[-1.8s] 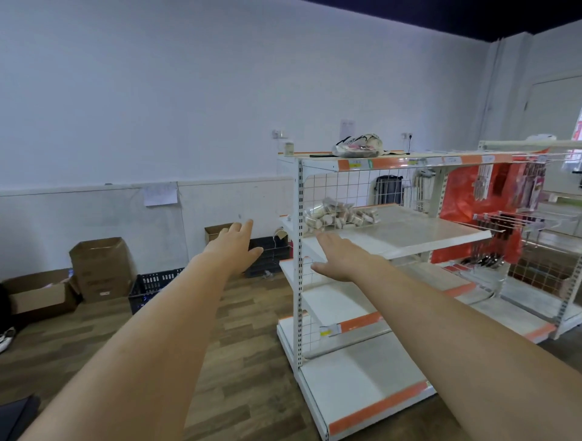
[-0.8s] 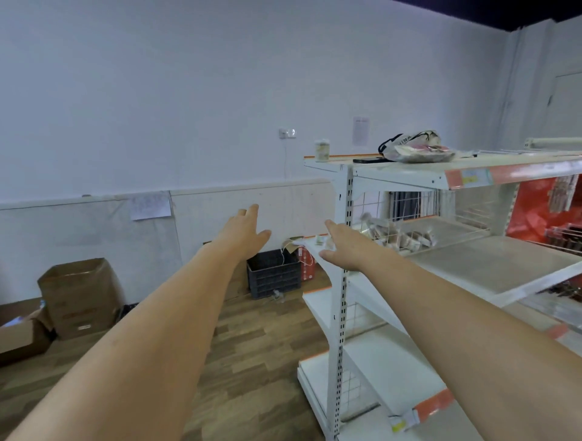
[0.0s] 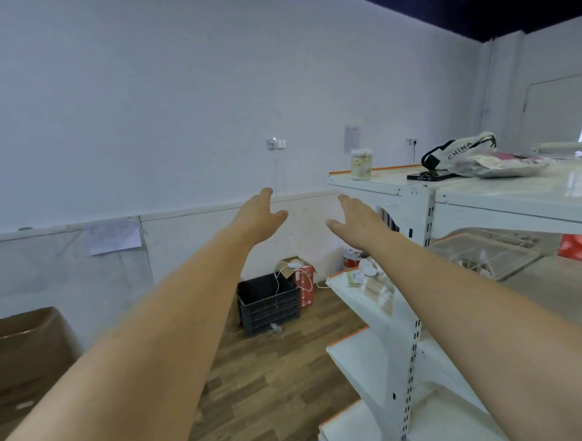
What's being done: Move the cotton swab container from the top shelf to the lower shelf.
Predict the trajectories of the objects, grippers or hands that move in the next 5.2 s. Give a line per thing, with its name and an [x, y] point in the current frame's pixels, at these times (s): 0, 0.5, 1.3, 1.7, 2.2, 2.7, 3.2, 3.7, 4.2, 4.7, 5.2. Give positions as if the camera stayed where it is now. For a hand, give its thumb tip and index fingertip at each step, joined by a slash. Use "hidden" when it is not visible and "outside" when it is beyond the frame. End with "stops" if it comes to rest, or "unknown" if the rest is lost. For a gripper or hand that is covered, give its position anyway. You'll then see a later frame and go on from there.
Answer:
round cotton swab container: [361, 164] [361, 164] [360, 160] [322, 165] [275, 185] [252, 200] [268, 202] [294, 202] [322, 202] [363, 207] [396, 209]
left hand: [286, 208]/[270, 186] [319, 185]/[310, 167] [330, 174]/[323, 156] [302, 179]/[292, 164] [257, 193]/[250, 179] [235, 208]/[232, 196] [257, 210]/[255, 200] [285, 210]/[285, 202] [316, 211]/[319, 206] [361, 212]/[367, 207] [398, 217]/[407, 213]
right hand: [327, 217]/[340, 193] [354, 161]/[375, 139] [349, 169]/[377, 146] [312, 175]/[335, 149] [265, 193]/[286, 170] [243, 207]/[262, 188] [259, 207]/[277, 192] [286, 205]/[301, 194] [315, 204]/[331, 196] [356, 209]/[373, 201] [390, 211]/[406, 204]

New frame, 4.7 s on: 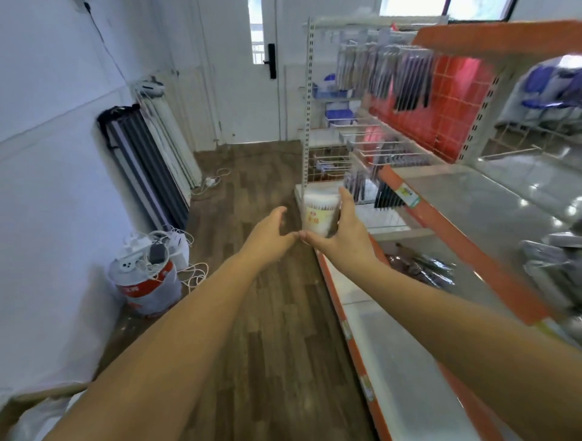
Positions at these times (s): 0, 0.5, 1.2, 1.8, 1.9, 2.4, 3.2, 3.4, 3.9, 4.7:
round cotton swab container: [320, 213] [384, 182] [424, 171] [456, 165] [455, 164] [461, 163] [474, 156] [474, 155] [471, 159] [471, 159]
left hand: [301, 228]/[284, 202] [356, 193]/[353, 174] [385, 172]/[393, 165] [424, 163]/[433, 157] [425, 164]/[434, 158] [425, 159]/[437, 155] [425, 163]/[437, 161] [424, 164]/[436, 162] [426, 164]/[439, 162] [466, 180]/[481, 179]
right hand: [300, 230]/[337, 183] [363, 189]/[401, 159] [402, 173]/[448, 157] [433, 166]/[476, 155] [433, 165]/[474, 155] [442, 165]/[478, 154] [454, 163]/[492, 148] [455, 163]/[493, 148] [448, 161]/[490, 150] [483, 182]/[512, 177]

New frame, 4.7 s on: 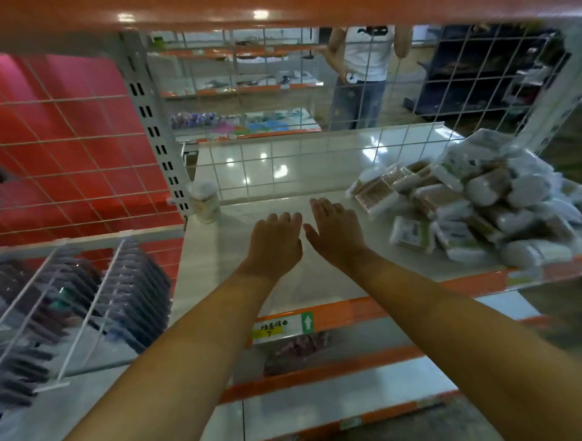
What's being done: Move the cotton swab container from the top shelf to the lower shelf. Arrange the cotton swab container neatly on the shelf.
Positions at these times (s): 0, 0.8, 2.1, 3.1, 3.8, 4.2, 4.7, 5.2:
round cotton swab container: [532, 189] [532, 189] [526, 194] [524, 158] [417, 182] [337, 200] [258, 221] [216, 222]
left hand: [291, 236]/[293, 221] [430, 209]/[433, 191] [490, 201]/[488, 182] [469, 191]/[467, 175] [382, 205]/[387, 178] [309, 224]/[309, 204] [233, 244]/[233, 228] [198, 250]/[197, 238]
right hand: [304, 223]/[313, 196] [450, 211]/[449, 192] [549, 208]/[519, 171] [527, 176]/[533, 130] [417, 189]/[425, 150] [335, 211]/[341, 173] [254, 233]/[259, 194] [213, 235]/[218, 198]

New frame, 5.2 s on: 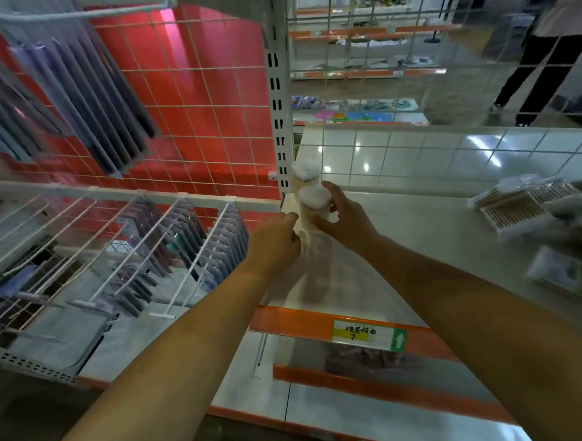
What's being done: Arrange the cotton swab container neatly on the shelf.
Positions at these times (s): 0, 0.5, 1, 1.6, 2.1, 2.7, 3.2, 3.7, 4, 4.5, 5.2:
round cotton swab container: [315, 206] [304, 194] stops
left hand: [293, 229]/[293, 218] [293, 222]/[291, 214] [294, 222]/[290, 213] [305, 227]/[309, 216] [354, 240]/[362, 227] [472, 248]/[476, 230] outside outside outside outside outside
right hand: [309, 218]/[322, 181] [296, 204]/[314, 169] [293, 200]/[317, 165] [325, 216]/[343, 188] [384, 236]/[397, 209] [540, 250]/[537, 234] outside outside outside outside outside

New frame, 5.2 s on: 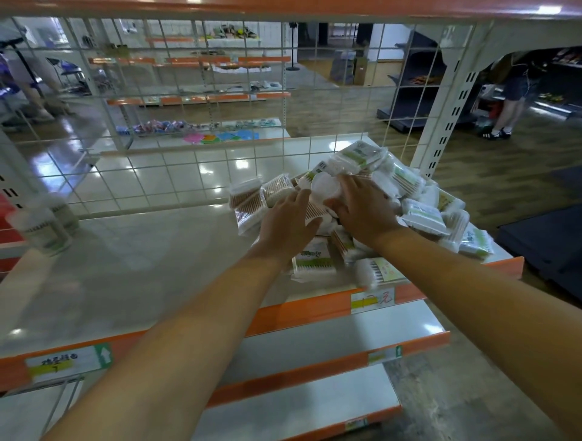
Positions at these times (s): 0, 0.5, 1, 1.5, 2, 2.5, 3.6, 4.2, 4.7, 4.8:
round cotton swab container: [326, 188] [279, 190] [180, 210] [39, 253] [27, 253] [33, 248] [25, 249] stops
left hand: [320, 214]/[309, 189] [295, 219]/[251, 165] [199, 227]/[155, 183] [73, 265]/[5, 221] [49, 268]/outside [55, 263]/[7, 226] outside [108, 244]/[107, 224] [216, 246]/[225, 215] [236, 241]/[247, 206]
right hand: [325, 197]/[336, 177] [278, 187]/[287, 167] [170, 204]/[187, 178] [93, 250]/[114, 223] [113, 260]/[119, 252] [111, 255]/[119, 253] [113, 250]/[115, 243] [176, 229]/[171, 214] [271, 222]/[269, 225] [287, 224]/[283, 225]

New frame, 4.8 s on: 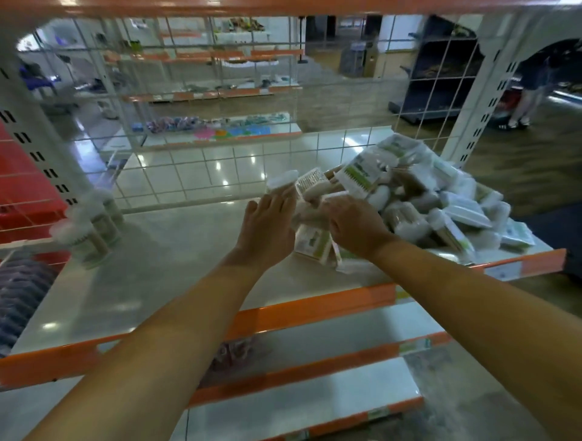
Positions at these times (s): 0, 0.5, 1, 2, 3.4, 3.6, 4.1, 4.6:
round cotton swab container: [447, 257] [447, 257] [447, 257] [439, 259] [302, 233] [253, 219] [153, 252] [70, 260]
left hand: [282, 233]/[291, 200] [362, 228]/[364, 208] [415, 231]/[418, 212] [429, 270]/[436, 236] [265, 234]/[301, 217] [223, 226]/[248, 187] [178, 258]/[141, 247] [93, 271]/[67, 251]
right hand: [331, 216]/[326, 217] [404, 204]/[396, 193] [442, 228]/[449, 213] [449, 225]/[450, 213] [283, 244]/[284, 224] [256, 226]/[267, 207] [171, 270]/[181, 246] [115, 292]/[137, 267]

